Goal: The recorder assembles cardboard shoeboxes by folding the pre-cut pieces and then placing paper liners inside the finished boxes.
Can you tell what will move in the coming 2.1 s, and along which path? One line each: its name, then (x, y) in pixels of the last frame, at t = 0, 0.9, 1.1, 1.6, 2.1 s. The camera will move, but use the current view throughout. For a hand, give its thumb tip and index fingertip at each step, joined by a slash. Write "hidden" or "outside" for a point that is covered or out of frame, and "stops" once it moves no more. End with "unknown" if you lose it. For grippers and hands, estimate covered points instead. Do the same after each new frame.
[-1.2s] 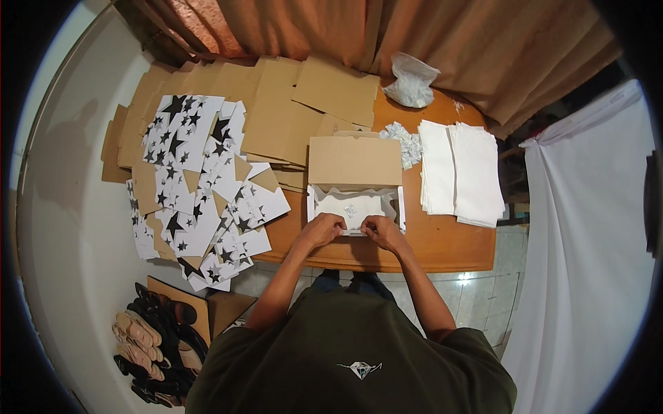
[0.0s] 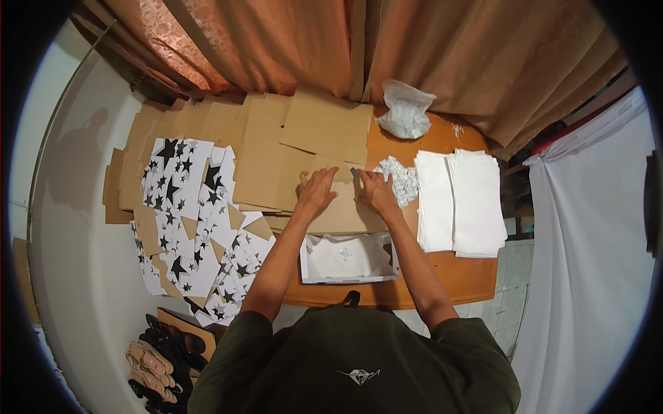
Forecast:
left hand: (335, 194)/(335, 169) (336, 243)/(334, 234) (337, 268)/(336, 255) (338, 276)/(340, 267) (338, 278)/(341, 269)
right hand: (360, 195)/(359, 169) (368, 240)/(368, 235) (367, 265)/(366, 254) (365, 275)/(363, 268) (363, 280)/(361, 271)

